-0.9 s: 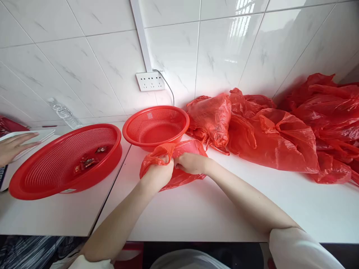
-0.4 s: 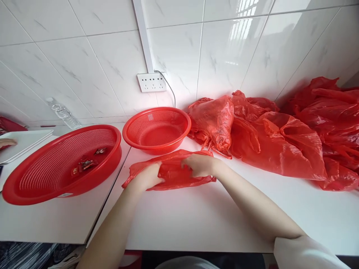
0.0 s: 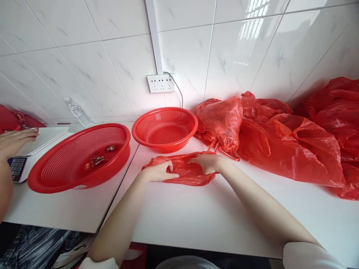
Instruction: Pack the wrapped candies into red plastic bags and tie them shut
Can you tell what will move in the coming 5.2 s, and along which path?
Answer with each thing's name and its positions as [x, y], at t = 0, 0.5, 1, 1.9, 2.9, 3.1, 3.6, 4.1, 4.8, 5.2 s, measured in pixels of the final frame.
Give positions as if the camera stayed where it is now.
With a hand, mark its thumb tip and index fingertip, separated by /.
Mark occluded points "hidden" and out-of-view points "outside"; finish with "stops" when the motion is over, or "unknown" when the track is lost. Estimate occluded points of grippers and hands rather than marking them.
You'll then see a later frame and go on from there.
red perforated basket: [83, 158] [83, 158] [82, 159] [163, 131] [160, 134] [159, 133] [160, 134] [163, 134] [172, 131] [174, 132]
red perforated basket: [165, 129] [165, 129] [163, 124] [45, 187] [73, 161] stops
dark red wrapped candy: hidden hidden hidden hidden [161, 149] [164, 151] [170, 136] [188, 136] [200, 125] [193, 133]
left hand: [177, 177]/[172, 173] [142, 140]/[138, 137] [126, 153]/[126, 149] [170, 153]/[175, 144] [178, 162]/[188, 157] [179, 162]/[190, 157] [179, 159]/[187, 151] [166, 148]/[167, 140] [145, 145]/[146, 145] [145, 145]/[147, 145]
right hand: [206, 172]/[189, 167] [194, 139]/[188, 127] [186, 134]/[188, 130] [97, 181]/[104, 165] unknown

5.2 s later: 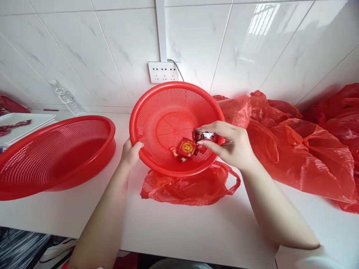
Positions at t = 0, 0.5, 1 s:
red perforated basket: [177, 130] [169, 133] [168, 132]
dark red wrapped candy: [206, 136] [200, 147] [187, 161]
left hand: [143, 143]/[145, 142] [141, 139]/[141, 142] [184, 162]/[188, 160]
right hand: [202, 143]/[198, 132] [195, 154]/[192, 147] [183, 170]/[176, 157]

